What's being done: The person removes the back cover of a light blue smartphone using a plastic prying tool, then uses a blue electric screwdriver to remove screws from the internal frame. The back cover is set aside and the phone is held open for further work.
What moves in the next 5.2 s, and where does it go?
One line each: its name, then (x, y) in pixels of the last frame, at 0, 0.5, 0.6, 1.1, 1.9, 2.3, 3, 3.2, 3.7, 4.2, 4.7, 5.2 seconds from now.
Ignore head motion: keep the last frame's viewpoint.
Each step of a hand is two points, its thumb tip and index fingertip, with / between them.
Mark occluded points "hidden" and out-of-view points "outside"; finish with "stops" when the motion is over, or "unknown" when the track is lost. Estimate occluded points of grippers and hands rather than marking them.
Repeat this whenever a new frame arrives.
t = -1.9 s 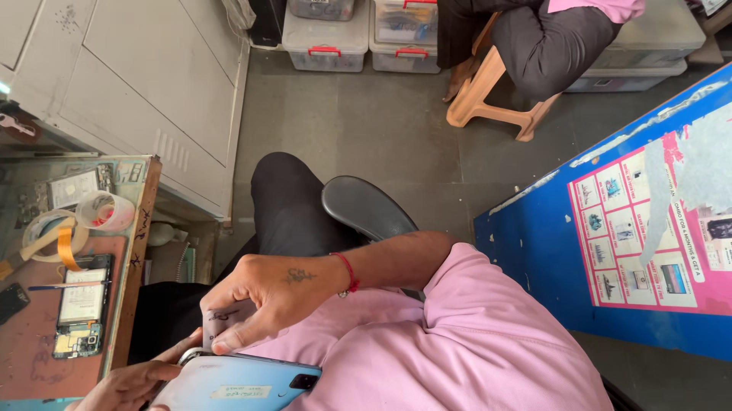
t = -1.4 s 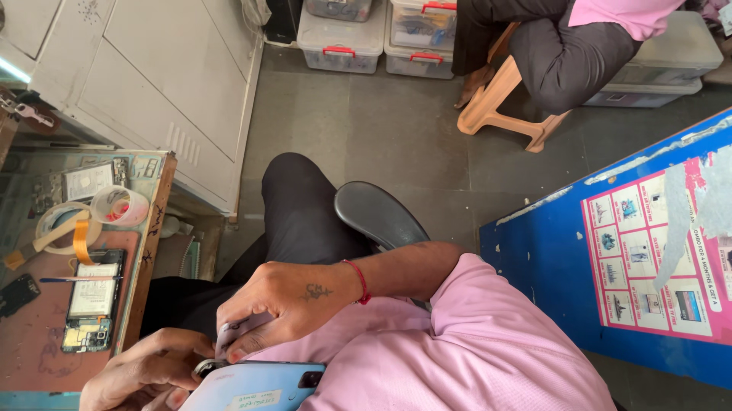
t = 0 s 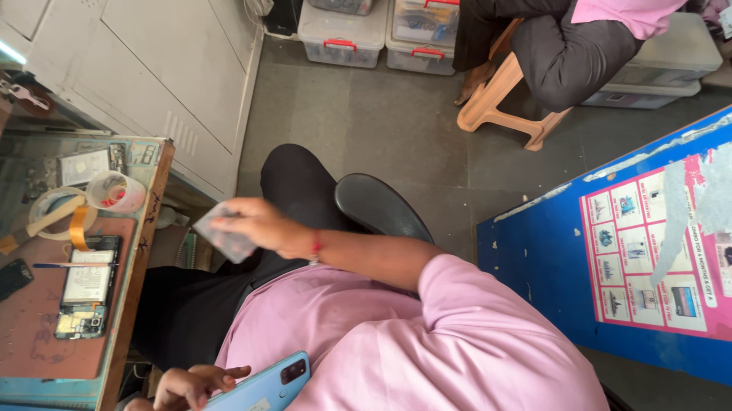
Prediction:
light blue smartphone body: (261, 388) (250, 373) (251, 371) (239, 364) (303, 356) (306, 358) (314, 346) (315, 345) (331, 350) (337, 345) (300, 353) (323, 330)
light blue phone back cover with dark inside: (263, 390) (252, 375) (255, 372) (244, 366) (316, 358) (314, 359) (322, 350) (321, 347) (334, 365) (340, 362) (342, 362) (348, 349)
translucent plastic prying card: (225, 232) (98, 269) (103, 266) (110, 272) stops
left hand: (163, 400)/(198, 406) (181, 386)/(190, 382) (186, 374)/(195, 369) (212, 347)/(187, 327) (324, 386)/(292, 296) (330, 385)/(312, 296) (338, 377)/(323, 288) (341, 388)/(320, 297) (345, 407)/(336, 318) (349, 397)/(347, 315) (308, 386)/(316, 307) (337, 378)/(324, 281)
right hand: (209, 223)/(202, 226) (108, 279)/(93, 254) (107, 281)/(96, 256) (222, 340)/(186, 345) (300, 336)/(300, 323) (313, 329)/(315, 316) (327, 322)/(312, 322) (330, 328)/(307, 335) (338, 353)/(330, 352) (346, 350)/(339, 352) (369, 355)/(358, 353) (356, 333)/(339, 332)

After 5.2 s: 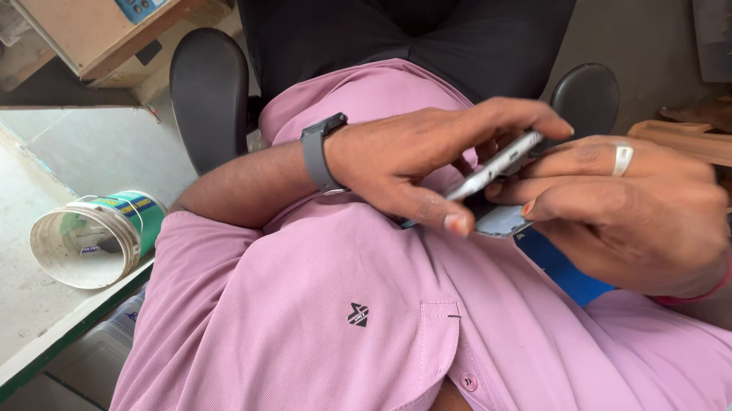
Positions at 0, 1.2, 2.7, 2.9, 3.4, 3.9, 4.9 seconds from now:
light blue smartphone body: (486, 174) (485, 180) (449, 157) (444, 116) outside outside (276, 11)
light blue phone back cover with dark inside: (499, 219) (482, 264) (500, 269) (498, 239) outside outside outside
left hand: (459, 234)/(540, 123) (450, 202)/(535, 122) (441, 187)/(500, 102) (442, 134)/(495, 43) outside outside outside
right hand: (511, 211)/(533, 196) (571, 329)/(530, 297) (603, 328)/(572, 307) (590, 268)/(581, 258) outside outside outside

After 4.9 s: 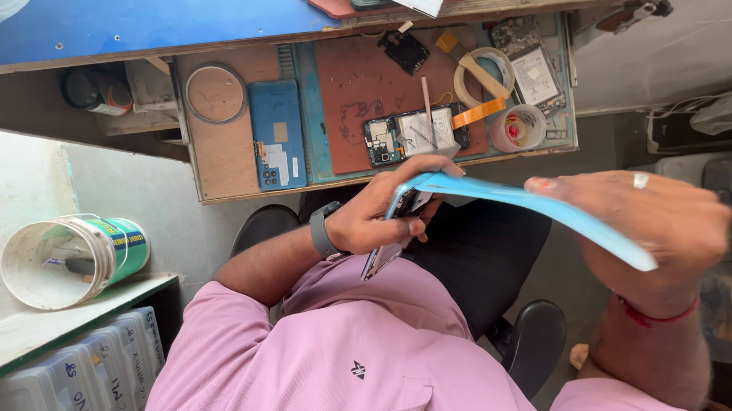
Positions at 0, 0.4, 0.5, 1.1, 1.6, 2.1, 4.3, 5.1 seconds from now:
light blue smartphone body: (395, 228) (378, 171) (384, 162) (372, 130) (367, 126) (376, 124) (349, 143) (397, 155)
light blue phone back cover with dark inside: (532, 205) (556, 141) (542, 130) (436, 99) (389, 72) stops
left hand: (405, 218)/(438, 158) (347, 134)/(405, 65) (326, 110)/(410, 45) (304, 79)/(386, 48) (297, 84)/(373, 55) (303, 78)/(388, 66) (302, 103)/(376, 91) (348, 102)/(446, 106)
right hand: (553, 194)/(547, 180) (575, 159)/(573, 149) (565, 156)/(559, 142) (441, 111)/(466, 94) (402, 128)/(423, 93) (416, 130)/(429, 101) unknown

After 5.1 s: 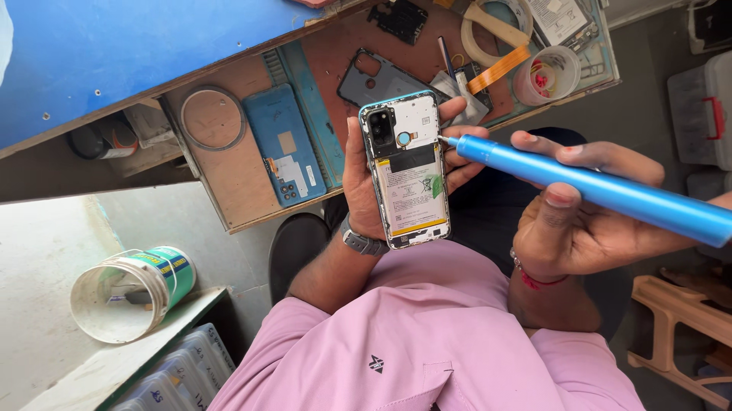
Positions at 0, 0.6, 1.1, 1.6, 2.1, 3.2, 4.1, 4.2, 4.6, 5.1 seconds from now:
light blue smartphone body: (405, 170) (412, 170) (407, 169) (407, 172) (330, 160) (252, 138) (306, 163) (313, 162) (321, 155) (343, 140)
light blue phone back cover with dark inside: (383, 83) (383, 83) (383, 83) (383, 83) hidden (353, 82) (396, 33) stops
blue electric screwdriver: (589, 188) (571, 212) (566, 170) (546, 177) (451, 133) (440, 132) (441, 134) (437, 129) (431, 118) (427, 103)
disassembled black phone with white battery: (471, 89) (471, 89) (471, 89) (471, 89) (471, 89) (471, 89) (396, 113) (397, 114) (403, 91) (413, 71)
left hand: (343, 118)/(454, 108) (349, 118)/(456, 104) (348, 119)/(451, 103) (351, 124)/(448, 106) (261, 142)/(353, 87) (185, 146)/(263, 93) (245, 151)/(286, 117) (258, 149)/(290, 120) (301, 168)/(258, 117) (341, 177)/(286, 116)
right hand: (564, 180)/(731, 202) (534, 192)/(673, 208) (561, 179)/(692, 163) (526, 171)/(617, 165) (427, 135)/(512, 100) (387, 153)/(390, 93) (392, 155)/(379, 105) (386, 154)/(372, 110) (385, 122)/(385, 85) (387, 94)/(402, 65)

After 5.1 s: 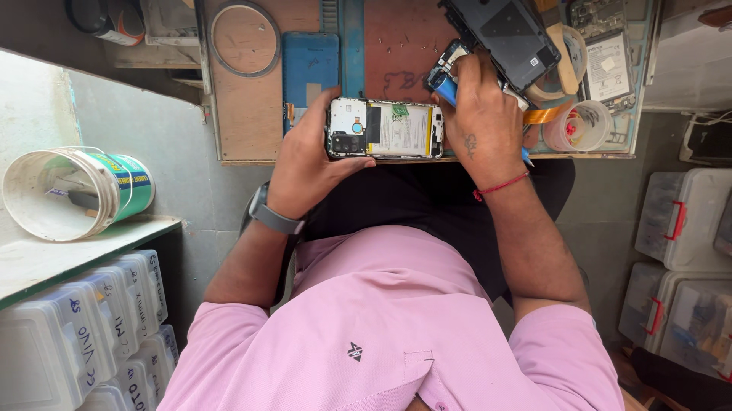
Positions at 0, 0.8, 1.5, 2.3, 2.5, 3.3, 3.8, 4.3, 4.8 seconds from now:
light blue smartphone body: (384, 129) (401, 127) (414, 127) (422, 143) (414, 136) (408, 111) stops
blue electric screwdriver: (475, 114) (482, 92) (474, 107) (461, 164) (485, 160) (466, 133) (462, 133) stops
disassembled black phone with white battery: (471, 80) (503, 85) stops
left hand: (372, 165)/(335, 90) (380, 160)/(353, 77) (388, 164)/(377, 95) (400, 154)/(390, 125) (395, 131)/(381, 127) (388, 125)/(377, 117) stops
right hand: (437, 95)/(461, 70) (455, 84)/(494, 64) (469, 108)/(550, 88) (473, 197)/(473, 162) (486, 195)/(490, 161) (474, 170)/(482, 130) (474, 168)/(478, 129) (471, 169)/(473, 131) (476, 166)/(475, 128)

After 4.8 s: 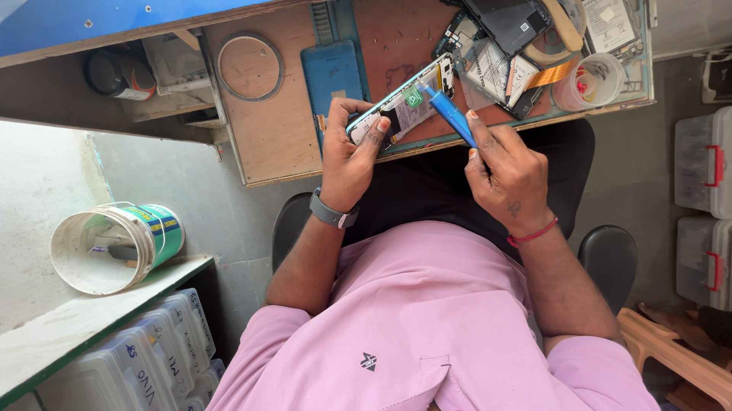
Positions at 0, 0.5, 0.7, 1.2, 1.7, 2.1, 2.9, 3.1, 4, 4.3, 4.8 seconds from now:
light blue smartphone body: (401, 105) (403, 102) (400, 101) (404, 98) (407, 95) (409, 95) (412, 96) (416, 92) (408, 98) stops
blue electric screwdriver: (455, 119) (443, 116) (436, 117) (432, 119) (431, 122) (428, 124) (427, 128) (415, 136) (438, 106) (435, 98) (440, 97)
left hand: (386, 120)/(373, 113) (386, 116)/(374, 109) (383, 115)/(371, 108) (386, 111)/(376, 100) (390, 110)/(380, 97) (390, 110)/(382, 96) (395, 119)/(384, 93) (392, 120)/(387, 90) (390, 115)/(390, 85) stops
right hand: (478, 150)/(470, 112) (482, 140)/(462, 105) (478, 136)/(453, 103) (468, 140)/(447, 105) (465, 146)/(446, 111) (460, 149)/(443, 114) (456, 150)/(441, 117) (447, 154)/(430, 121) (481, 122)/(451, 92) (480, 109)/(440, 81) (485, 103)/(443, 79)

